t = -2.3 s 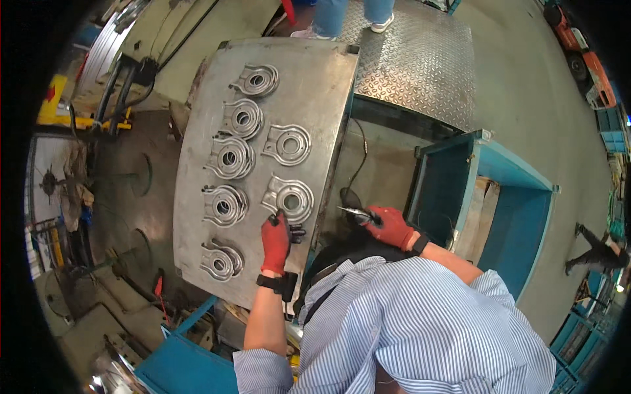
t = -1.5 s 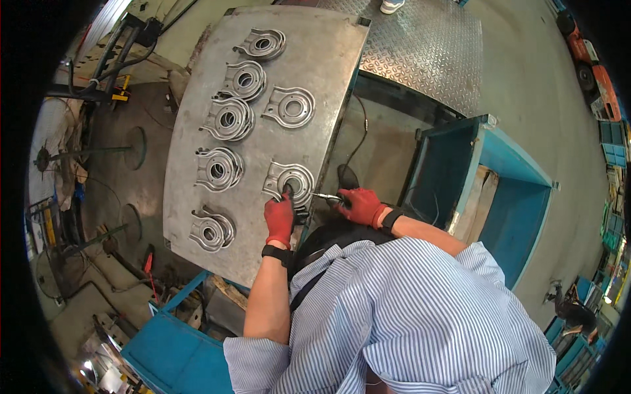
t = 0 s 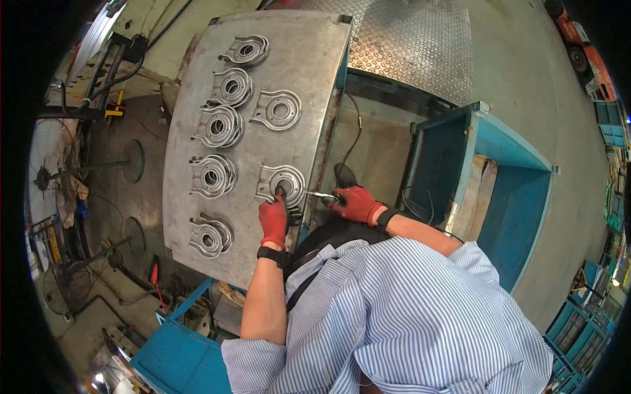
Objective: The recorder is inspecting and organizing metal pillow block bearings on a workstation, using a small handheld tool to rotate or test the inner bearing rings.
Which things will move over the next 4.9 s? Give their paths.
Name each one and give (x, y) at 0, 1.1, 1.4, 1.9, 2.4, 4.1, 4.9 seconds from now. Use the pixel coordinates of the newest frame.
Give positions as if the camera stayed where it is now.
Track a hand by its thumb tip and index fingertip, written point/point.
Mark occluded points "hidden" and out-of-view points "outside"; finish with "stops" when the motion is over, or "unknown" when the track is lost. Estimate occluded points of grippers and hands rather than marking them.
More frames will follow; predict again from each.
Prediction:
handheld pneumatic pencil grinder: (328, 197) (327, 191) (341, 193) (340, 201) (345, 199) (358, 164) (321, 192)
stamped metal bearing bracket: (282, 186) (285, 182) (265, 217) (210, 236) stops
stamped metal bearing bracket: (278, 110) (278, 110) (278, 110) (278, 110) (278, 110) (285, 123) (280, 188)
left hand: (278, 191)/(277, 204) (283, 191)/(279, 201) (256, 225)/(263, 232) (199, 247)/(199, 258) (204, 241)/(211, 245) (270, 140)/(269, 145) (278, 194)/(275, 205)
right hand: (331, 206)/(335, 190) (331, 203)/(335, 186) (346, 204)/(346, 189) (344, 212)/(346, 195) (346, 212)/(349, 195) (360, 176)/(360, 160) (326, 203)/(326, 187)

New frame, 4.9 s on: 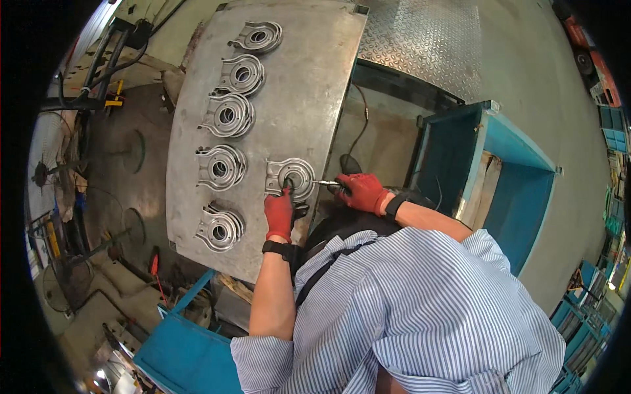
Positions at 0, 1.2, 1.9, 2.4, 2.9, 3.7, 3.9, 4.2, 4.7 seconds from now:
handheld pneumatic pencil grinder: (333, 184) (335, 186) (351, 181) (348, 180) (360, 172) (348, 188) (345, 187) stops
stamped metal bearing bracket: (292, 179) (291, 179) (247, 223) (217, 230) (211, 233) stops
stamped metal bearing bracket: (219, 167) (219, 167) (219, 167) (219, 167) (221, 169) (295, 174) stops
left hand: (288, 185)/(284, 196) (288, 183)/(286, 189) (242, 234)/(244, 238) (210, 232)/(198, 240) (216, 182)/(215, 188) (292, 187)/(285, 191) (292, 183)/(286, 190) (289, 182)/(282, 182) (289, 183)/(281, 182)
right hand: (339, 195)/(339, 179) (340, 195)/(339, 180) (355, 192)/(353, 175) (352, 192)/(351, 175) (363, 184)/(366, 168) (355, 199)/(354, 183) (349, 197)/(349, 181) stops

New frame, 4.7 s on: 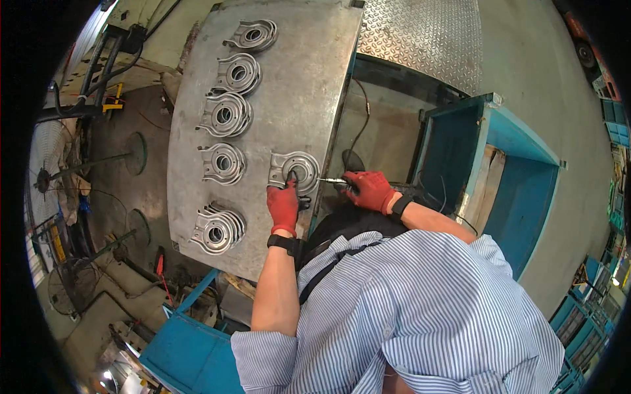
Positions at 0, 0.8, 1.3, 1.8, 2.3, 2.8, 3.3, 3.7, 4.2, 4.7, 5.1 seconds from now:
handheld pneumatic pencil grinder: (340, 182) (340, 181) (338, 183) (339, 182) (340, 181) (351, 175) (350, 182) (353, 181) (368, 173) (371, 168) (358, 175)
stamped metal bearing bracket: (214, 232) (214, 232) (214, 232) (214, 232) (214, 232) (214, 232) (214, 232) (187, 230) (179, 227) stops
stamped metal bearing bracket: (296, 171) (296, 172) (295, 172) (294, 172) (294, 172) (290, 191) (262, 239) (228, 231) (221, 226) stops
stamped metal bearing bracket: (223, 163) (223, 163) (223, 163) (223, 163) (223, 163) (223, 163) (223, 163) (223, 163) (223, 163) (224, 163) (237, 181)
left hand: (289, 180)/(281, 180) (289, 180)/(282, 179) (290, 180)/(282, 179) (289, 180)/(281, 179) (288, 182)/(283, 179) (297, 193)/(284, 193) (272, 238)/(256, 243) (240, 230)/(228, 232) (221, 197)/(214, 204) (217, 173)/(214, 182) (232, 193)/(233, 203)
right hand: (347, 191)/(347, 176) (345, 193)/(349, 180) (342, 193)/(345, 179) (343, 192)/(345, 177) (341, 192)/(345, 178) (355, 188)/(354, 170) (354, 193)/(352, 176) (357, 191)/(357, 174) (369, 185)/(371, 169) (373, 182)/(376, 166) (362, 188)/(360, 171)

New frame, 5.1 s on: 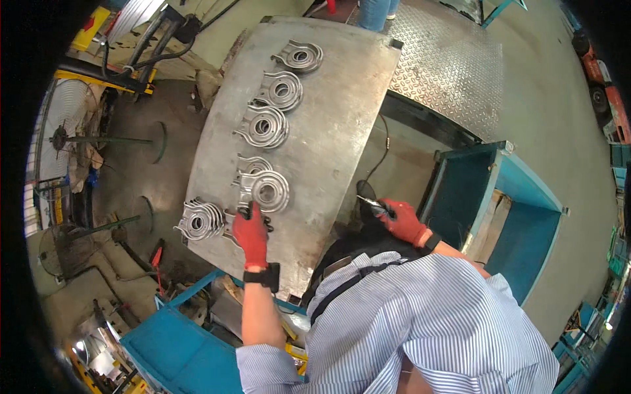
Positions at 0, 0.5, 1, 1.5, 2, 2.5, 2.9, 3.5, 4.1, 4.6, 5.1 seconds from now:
handheld pneumatic pencil grinder: (376, 205) (358, 215) (350, 213) (349, 214) (351, 213) (350, 214) (348, 215) (349, 213) (355, 214) (366, 204) (343, 207)
stamped metal bearing bracket: (264, 190) (313, 202) (312, 203) (311, 202) (310, 200) (311, 201) (311, 201) (311, 201) (316, 198) (301, 210) (236, 233)
left hand: (256, 201)/(255, 211) (307, 209)/(307, 224) (309, 207)/(300, 210) (306, 209)/(299, 212) (305, 205)/(297, 211) (307, 204)/(304, 211) (305, 207)/(297, 213) (305, 204)/(304, 209) (312, 204)/(302, 213) (291, 221)/(290, 219) (226, 245)/(227, 249)
right hand: (378, 217)/(378, 202) (363, 224)/(363, 209) (353, 223)/(354, 208) (352, 225)/(355, 210) (354, 223)/(357, 210) (353, 224)/(356, 211) (351, 226)/(356, 214) (353, 225)/(357, 213) (356, 225)/(360, 213) (366, 216)/(369, 201) (351, 222)/(345, 201)

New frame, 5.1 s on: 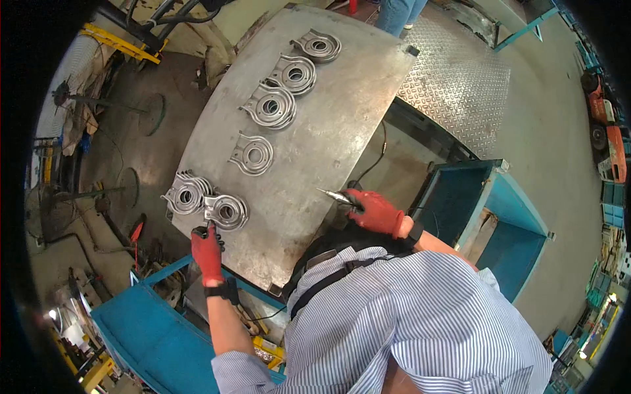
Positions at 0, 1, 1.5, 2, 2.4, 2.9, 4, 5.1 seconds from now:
handheld pneumatic pencil grinder: (340, 198) (313, 193) (312, 187) (363, 173) (362, 186) (351, 203) (346, 203) (346, 206)
stamped metal bearing bracket: (252, 155) (252, 155) (252, 155) (252, 155) (267, 157) (320, 180) (319, 182) (327, 180)
left hand: (213, 222)/(213, 226) (295, 185)/(302, 183) (298, 179)/(306, 178) (249, 179)/(252, 187) (260, 179)/(257, 184) (306, 191)/(305, 202) (306, 191)/(304, 191) (312, 189)/(308, 189)
right hand: (347, 214)/(343, 192) (341, 214)/(330, 195) (338, 209)/(331, 188) (372, 190)/(367, 175) (369, 202)/(369, 185) (356, 213)/(357, 198) (347, 212)/(354, 202) (346, 215)/(352, 205)

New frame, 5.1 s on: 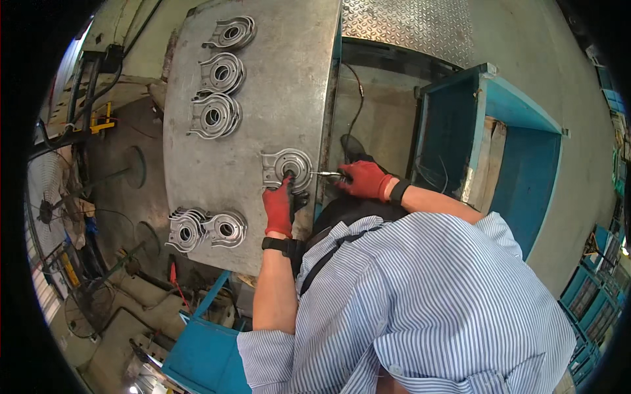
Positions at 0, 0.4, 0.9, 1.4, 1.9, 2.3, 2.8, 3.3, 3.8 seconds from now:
handheld pneumatic pencil grinder: (332, 174) (331, 172) (334, 179) (331, 172) (331, 171) (342, 162) (337, 158) (357, 148) (351, 153)
stamped metal bearing bracket: (288, 169) (287, 170) (288, 169) (286, 170) (287, 171) (257, 203) (218, 233) stops
stamped metal bearing bracket: (213, 116) (213, 116) (213, 116) (213, 116) (213, 116) (213, 116) (213, 116) (208, 127) (239, 156)
left hand: (291, 174)/(288, 176) (288, 175)/(285, 177) (288, 173)/(287, 176) (287, 174)/(289, 178) (290, 173)/(289, 173) (262, 203)/(264, 201) (218, 245)/(223, 251) (206, 137)/(212, 147) (239, 175)/(249, 180)
right hand: (336, 184)/(339, 170) (335, 185)/(340, 173) (339, 189)/(343, 177) (336, 184)/(341, 171) (336, 183)/(341, 171) (347, 173)/(349, 154) (343, 169)/(342, 151) (364, 159)/(365, 140) (357, 167)/(354, 148)

